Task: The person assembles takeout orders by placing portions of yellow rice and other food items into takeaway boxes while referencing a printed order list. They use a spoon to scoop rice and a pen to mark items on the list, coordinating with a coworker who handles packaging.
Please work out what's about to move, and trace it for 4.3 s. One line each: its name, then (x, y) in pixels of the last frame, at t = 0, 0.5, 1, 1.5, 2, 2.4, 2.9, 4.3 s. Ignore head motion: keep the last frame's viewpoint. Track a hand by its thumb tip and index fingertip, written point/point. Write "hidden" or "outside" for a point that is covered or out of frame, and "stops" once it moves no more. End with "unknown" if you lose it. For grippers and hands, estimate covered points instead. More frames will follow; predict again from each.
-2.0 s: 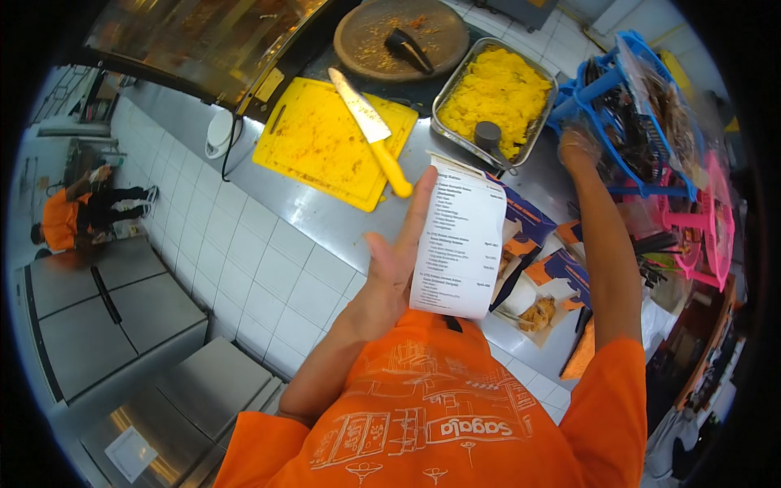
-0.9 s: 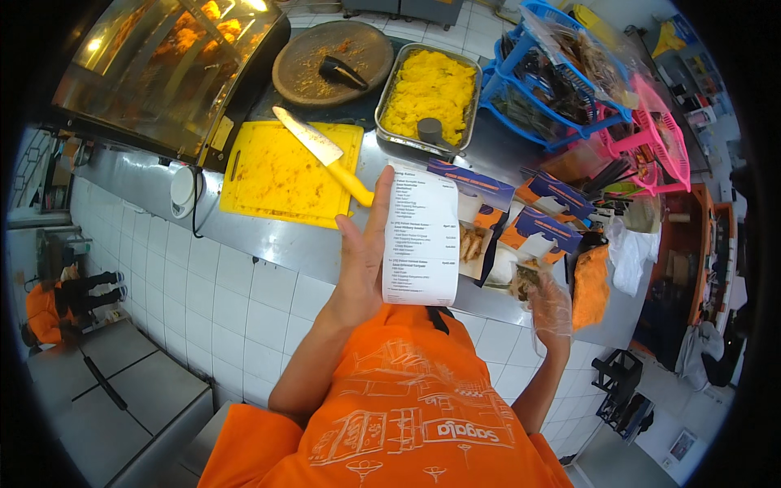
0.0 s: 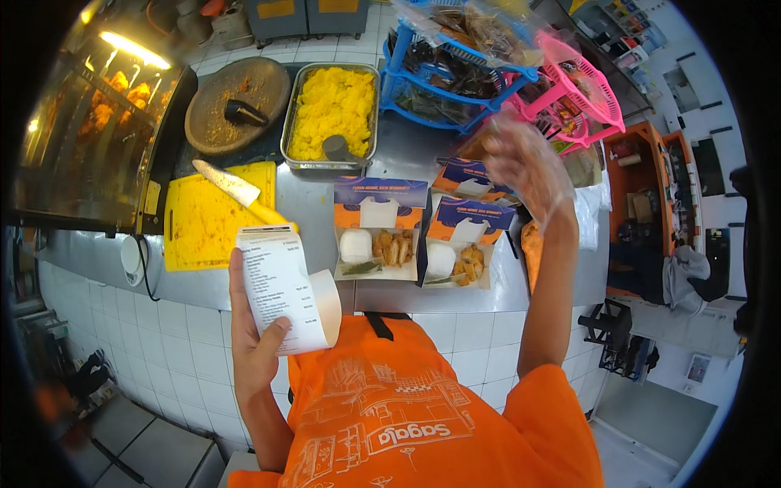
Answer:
printed order receipt: (281, 290) (323, 275) (334, 281) (361, 273) (375, 261) (367, 270) (354, 277) (379, 262)
purple and orange takeaway box: (461, 244) (461, 244) (457, 260) (452, 262) (455, 261) (475, 261) (475, 261) (459, 263)
left hand: (287, 325)/(237, 249) (319, 308)/(287, 226) (332, 309)/(302, 237) (342, 328)/(328, 222) (356, 304)/(353, 229) (344, 303)/(335, 232) (337, 310)/(311, 240) (365, 305)/(342, 216)
right hand: (518, 138)/(499, 133) (483, 222)/(488, 199) (479, 270)/(478, 268) (469, 254)/(473, 256) (475, 250)/(475, 252) (559, 137)/(560, 131) (533, 103)/(535, 95) (444, 235)/(451, 236)

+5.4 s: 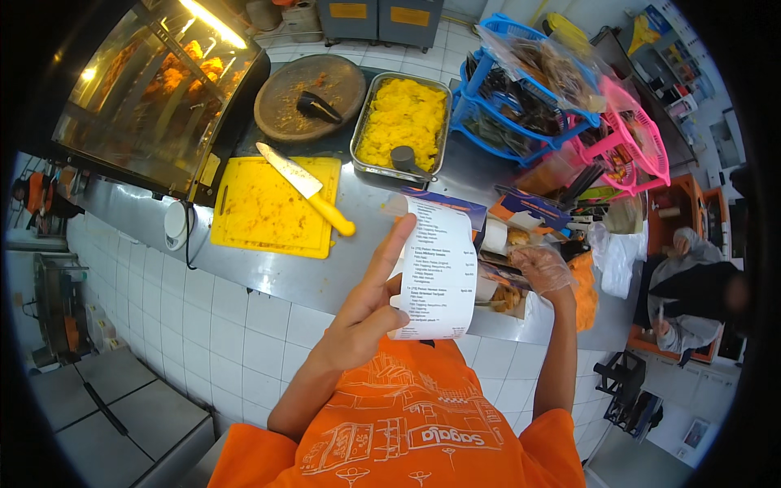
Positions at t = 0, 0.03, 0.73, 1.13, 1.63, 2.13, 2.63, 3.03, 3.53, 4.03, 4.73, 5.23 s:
printed order receipt: (436, 270) (437, 270) (443, 263) (444, 262) (444, 262) (435, 263) (340, 314) (400, 296) (410, 276) (440, 374) (282, 342) (246, 321)
cream wrapped rice ball: hidden hidden hidden hidden hidden (71, 277) (71, 277) (71, 277) (71, 277) (71, 277) (239, 260) (270, 270)
left hand: (399, 323)/(410, 219) (400, 323)/(411, 219) (402, 317)/(412, 211) (404, 316)/(414, 211) (404, 316)/(414, 211) (394, 322)/(396, 219) (312, 358)/(310, 268) (367, 342)/(375, 258) (386, 343)/(391, 245) (389, 414)/(429, 349) (257, 398)/(243, 320) (224, 356)/(201, 278)
right hand: (519, 257)/(520, 260) (518, 258)/(519, 260) (516, 256)/(515, 251) (516, 254)/(514, 250) (516, 255)/(514, 251) (518, 253)/(517, 250) (560, 244)/(557, 238) (500, 235)/(503, 228) (497, 225)/(506, 220) (246, 265)/(248, 273) (242, 316)/(251, 307) (258, 283)/(268, 274)

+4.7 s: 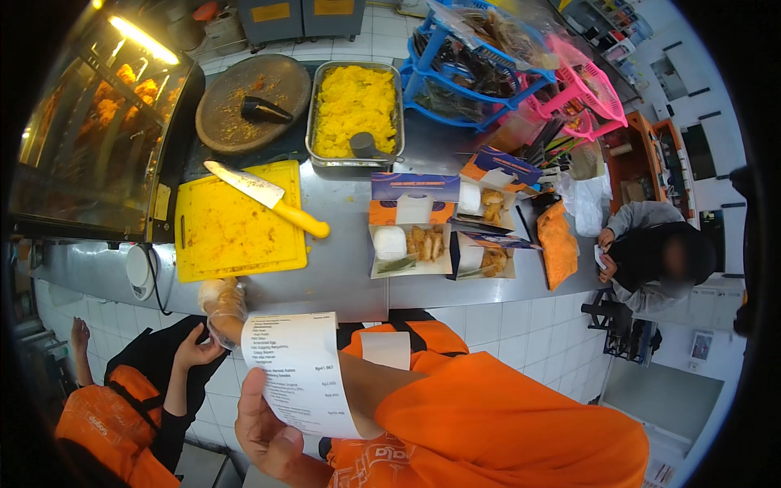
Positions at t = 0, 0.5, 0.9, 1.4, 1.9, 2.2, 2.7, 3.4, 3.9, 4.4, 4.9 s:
printed order receipt: (299, 376) (251, 363) (440, 297) (480, 247) (343, 366) (448, 284) (464, 273) (472, 272) (470, 270) (465, 269) (459, 268)
white wrapped rice ball: (470, 257) (470, 257) (470, 257) (470, 257) (470, 257) (470, 257) (466, 258) (484, 259) (519, 266) (515, 286) (504, 284)
cream wrapped rice ball: (220, 296) (257, 299) (337, 277) (335, 257) (334, 270) stops
left hand: (293, 443)/(249, 364) (241, 410)/(186, 330) (402, 321)/(390, 270) (471, 277)/(432, 201) (385, 413)/(196, 270) (439, 329)/(423, 234) (451, 335)/(430, 229) (458, 324)/(437, 212) (457, 327)/(434, 210) (452, 324)/(423, 204) (453, 325)/(412, 204)
right hand: (234, 354)/(239, 341) (242, 315)/(249, 303) (335, 312)/(340, 300) (343, 311)/(343, 297) (475, 266)/(464, 262) (480, 257)/(480, 253) (458, 274)/(465, 250) (483, 259)/(487, 242) (534, 258)/(517, 253) (531, 276)/(512, 267) (517, 274)/(502, 264)

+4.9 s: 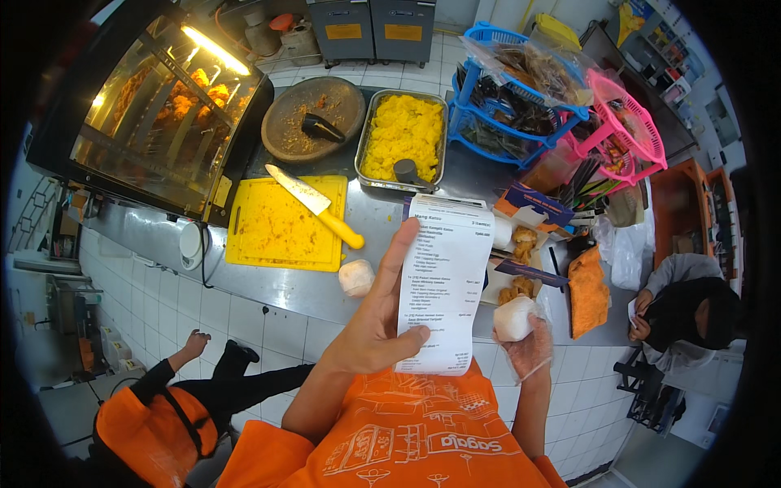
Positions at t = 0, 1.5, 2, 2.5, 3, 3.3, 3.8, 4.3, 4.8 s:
printed order receipt: (442, 285) (363, 295) (328, 303) (347, 288) (444, 320) (447, 344) (442, 347) (436, 353) (322, 332)
purple and orange takeaway box: (519, 282) (519, 282) (519, 282) (517, 277) (520, 264) stops
white wrapped rice ball: (514, 320) (312, 230) stops
cream wrapped rice ball: (356, 278) hidden (412, 309) (519, 286) (517, 276) (500, 282) (493, 280) (499, 274) (499, 274)
green sauce packet: hidden hidden hidden hidden hidden hidden hidden (507, 298) (491, 290)
left hand: (427, 336)/(411, 223) (343, 337)/(331, 245) (298, 352)/(291, 241) (316, 333)/(317, 234) (433, 320)/(442, 315) (479, 325)/(479, 304) (480, 323)/(483, 294) (469, 332)/(479, 308) (325, 324)/(331, 303)
right hand: (532, 313)/(522, 302) (350, 299)/(348, 281) (414, 323)/(415, 290) (527, 275)/(535, 274) (527, 269)/(533, 270) (509, 279)/(514, 271) (503, 295)/(506, 275) (533, 303)/(530, 295) (512, 294)/(509, 282)

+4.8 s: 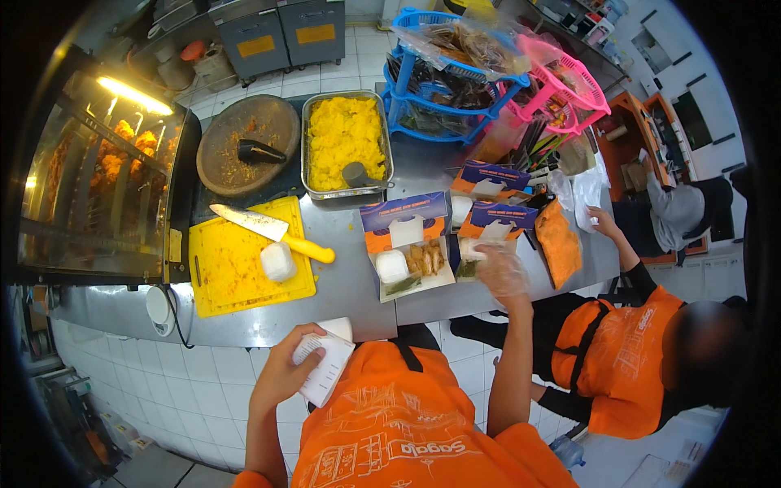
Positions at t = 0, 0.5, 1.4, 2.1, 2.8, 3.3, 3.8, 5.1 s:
printed order receipt: (323, 361) (364, 273) (374, 245) (376, 240) (379, 244) (367, 242) (332, 253) (284, 253)
purple and orange takeaway box: (488, 238) (488, 238) (486, 253) (476, 256) (473, 256) (490, 252) stops
left hand: (324, 353)/(322, 330) (364, 340)/(353, 245) (361, 289)/(354, 227) (355, 296)/(370, 203) (354, 304)/(371, 203) (345, 295)/(356, 217) (318, 289)/(317, 238) (282, 299)/(262, 230)
right hand: (490, 266)/(483, 256) (481, 249)/(473, 240) (501, 251)/(500, 245) (487, 237)/(486, 230) (486, 247)/(486, 239) (483, 227)/(483, 219) (358, 150)/(356, 144) (355, 169)/(355, 157)

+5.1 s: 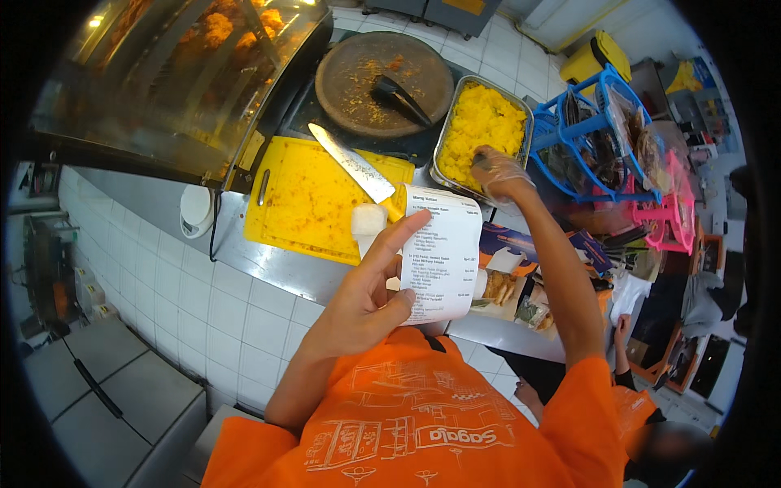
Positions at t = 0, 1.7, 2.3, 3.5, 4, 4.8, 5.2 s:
printed order receipt: (438, 256) (431, 271) (425, 280) (482, 331) (499, 354) (446, 353) (445, 350)
purple and orange takeaway box: (543, 303) (543, 303) (543, 303) (543, 303) (554, 314) stops
grey portion cup: (481, 162) (490, 173) (518, 168) (549, 334) (541, 364) (524, 313) (541, 318)
scoop of yellow rice: hidden hidden (511, 163) (548, 333) (541, 362) (526, 331) (517, 312)
left hand: (407, 300)/(422, 217) (402, 306)/(417, 230) (386, 313)/(406, 244) (513, 310)/(513, 288) (529, 327)/(525, 305) (491, 341)/(503, 309) (490, 344)/(504, 310)
right hand: (479, 169)/(480, 154) (478, 143)/(496, 150) (538, 163)/(507, 175) (555, 331)/(548, 333) (549, 360)/(540, 360) (516, 329)/(535, 311) (524, 328)/(545, 314)

